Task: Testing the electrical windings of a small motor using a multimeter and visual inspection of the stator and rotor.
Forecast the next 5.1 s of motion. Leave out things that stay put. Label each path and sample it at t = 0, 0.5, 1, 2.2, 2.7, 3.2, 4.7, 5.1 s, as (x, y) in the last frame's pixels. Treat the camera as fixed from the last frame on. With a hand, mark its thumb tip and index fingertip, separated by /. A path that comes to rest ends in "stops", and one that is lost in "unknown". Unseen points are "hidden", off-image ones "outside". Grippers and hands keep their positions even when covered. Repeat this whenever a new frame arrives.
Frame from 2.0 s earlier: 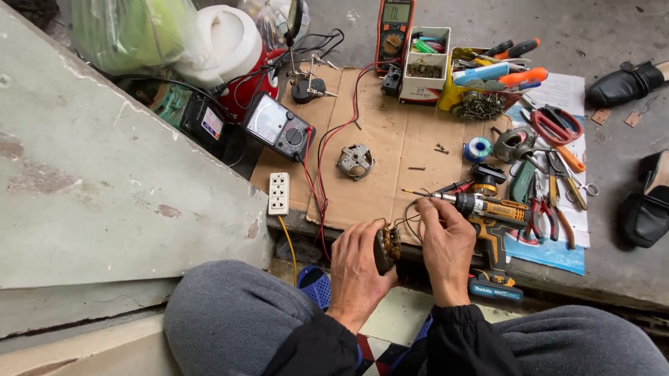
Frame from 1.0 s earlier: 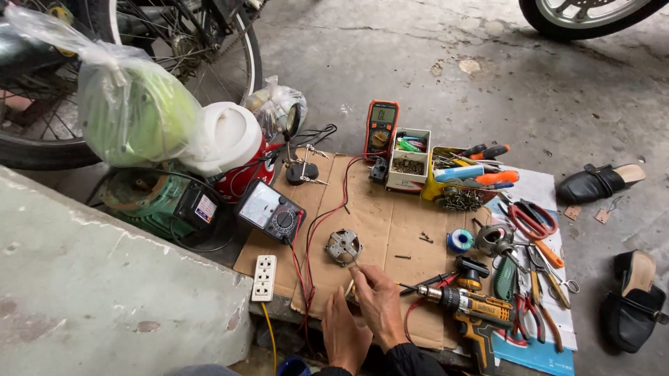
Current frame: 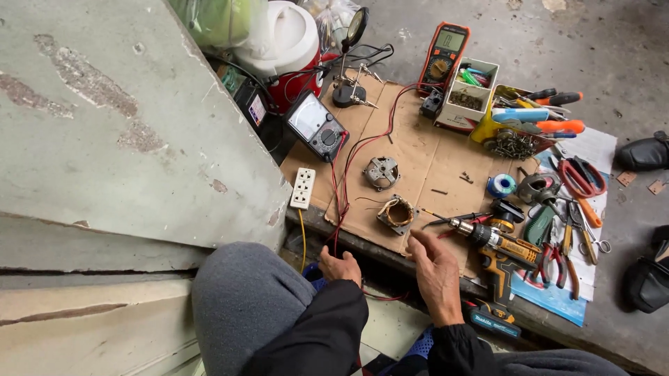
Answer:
red probe of the digital multimeter: hidden hidden hidden hidden hidden hidden (392, 259) (412, 257)
left hand: (345, 254)/(326, 248) (341, 245)/(340, 252) (364, 232)/(377, 241) (358, 191)/(362, 192) (367, 180)/(376, 175) (369, 182)/(379, 176) (381, 256)/(395, 248) (375, 272)/(377, 274)
right hand: (412, 242)/(409, 234) (388, 270)/(387, 277) (376, 289)/(369, 289) (354, 293)/(349, 287) (361, 270)/(358, 273) (370, 259)/(386, 244) (411, 252)/(399, 243) (411, 253)/(403, 248)

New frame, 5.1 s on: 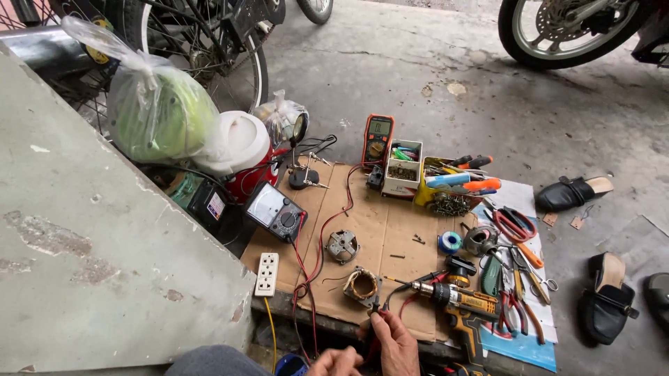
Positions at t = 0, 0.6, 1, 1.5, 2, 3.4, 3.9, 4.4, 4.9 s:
black probe of the digital multimeter: (375, 309) (350, 327) (346, 329) (311, 296) (338, 310) (327, 321) (332, 322) (334, 321) (342, 351)
red probe of the digital multimeter: (377, 326) (369, 332) (373, 330) (360, 320) (376, 310) (363, 323) hidden hidden hidden
left hand: (344, 348)/(347, 349) (324, 307)/(331, 305) (325, 275)/(331, 279) (321, 279)/(317, 273) (359, 303)/(356, 299) (342, 305)/(343, 306) (347, 308)/(347, 308) (350, 307)/(348, 310) (323, 313)/(324, 313)
right hand: (376, 321)/(368, 317) (365, 335)/(358, 331) (367, 339)/(372, 314) (357, 316)/(352, 312) (375, 301)/(380, 290) (360, 319)/(357, 301) (356, 321)/(356, 297) (356, 320)/(351, 300) (373, 310)/(368, 297)

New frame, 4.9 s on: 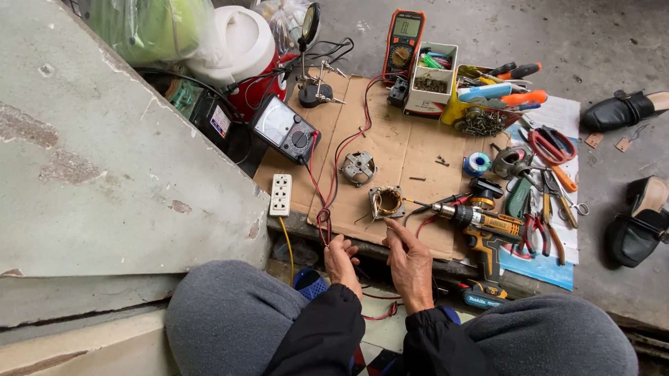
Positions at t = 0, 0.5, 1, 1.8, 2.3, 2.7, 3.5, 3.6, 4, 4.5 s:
black probe of the digital multimeter: (359, 272) (355, 244) (365, 246) stops
left hand: (340, 237)/(341, 238) (331, 228)/(341, 231) (355, 229)/(345, 222) (356, 231)/(356, 228) (356, 232)/(354, 227) (358, 233)/(356, 228) (361, 234)/(360, 229) stops
right hand: (392, 233)/(386, 220) (381, 243)/(377, 241) (377, 245)/(370, 249) (377, 245)/(372, 246) (378, 239)/(373, 234) stops

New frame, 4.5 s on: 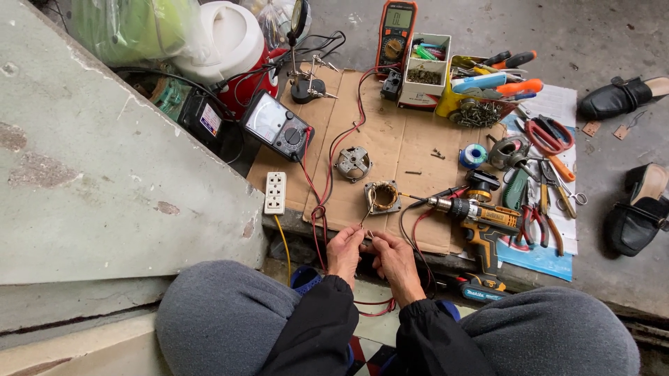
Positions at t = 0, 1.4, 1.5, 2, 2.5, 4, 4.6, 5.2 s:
red probe of the digital multimeter: (373, 238) (375, 258) (374, 258) (374, 258) (374, 258) (380, 252) (385, 255) (385, 255)
left hand: (363, 234)/(363, 230) (351, 230)/(350, 225) (351, 230)/(350, 225) (351, 230)/(350, 225) (351, 229)/(349, 224) (362, 238)/(363, 232) stops
right hand: (377, 239)/(370, 233) (366, 234)/(368, 228) (365, 234)/(366, 228) (365, 233)/(364, 227) (366, 234)/(365, 227) (379, 238)/(373, 229) stops

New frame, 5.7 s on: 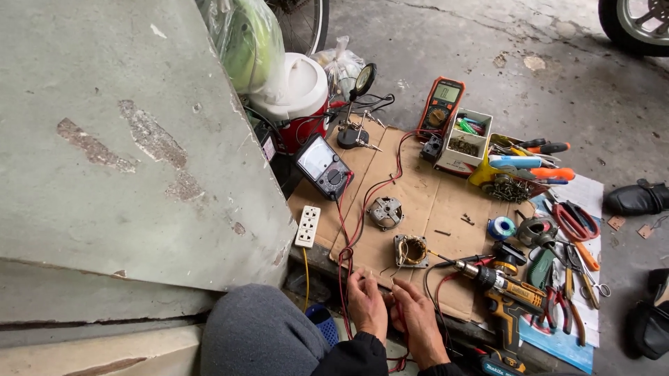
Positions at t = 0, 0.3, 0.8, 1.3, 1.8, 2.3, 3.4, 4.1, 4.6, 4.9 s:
black probe of the digital multimeter: (386, 297) (417, 260) (534, 124) (476, 220) (480, 170) (387, 132) (398, 146) stops
red probe of the digital multimeter: (398, 309) (421, 271) (489, 158) (448, 257) (441, 186) hidden (388, 163) stops
left hand: (371, 279)/(367, 271) (377, 262)/(380, 251) (329, 246)/(335, 240) (391, 176)/(397, 181) (455, 199)/(446, 186) (381, 154)/(374, 153) (356, 118)/(349, 119) (379, 373)/(375, 367) (386, 366)/(384, 367) outside
right hand: (397, 288)/(391, 280) (376, 298)/(364, 276) (513, 125)/(493, 123) (466, 217)/(442, 233) (456, 177)/(449, 174) (493, 214)/(494, 200) (458, 241)/(465, 222) (492, 274)/(488, 261) (450, 329)/(457, 353) (422, 314)/(438, 337)

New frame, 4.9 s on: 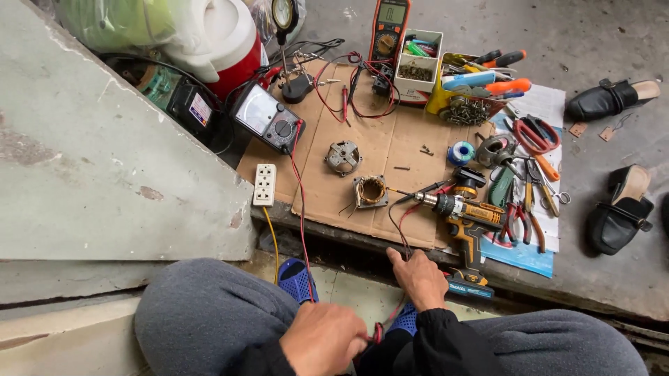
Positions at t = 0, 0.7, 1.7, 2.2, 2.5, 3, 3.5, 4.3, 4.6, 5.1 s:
black probe of the analog multimeter: (426, 189) (396, 215) (390, 226) (368, 240) (346, 268) (347, 234) (347, 231) (348, 235) (340, 239) (339, 237)
red probe of the analog multimeter: (439, 192) (405, 219) (410, 241) (388, 250) (386, 256) (381, 251) (377, 249) (379, 259) (373, 243) (362, 251)
left hand: (356, 341)/(354, 342) (373, 255)/(354, 247) (384, 279)/(388, 256) (357, 231)/(366, 242) (332, 233)/(343, 232) (334, 220)/(343, 218) (334, 216)/(342, 208) (337, 219)/(342, 207) (332, 221)/(335, 213) (333, 222)/(334, 214)
right hand: (393, 252)/(413, 271) (380, 268)/(386, 281) (404, 249)/(375, 237) (378, 261)/(366, 255) (375, 264)/(368, 258) (383, 243)/(372, 255) (379, 247)/(369, 245) (374, 240)/(365, 236) (367, 225)/(361, 223) (353, 230)/(356, 222)

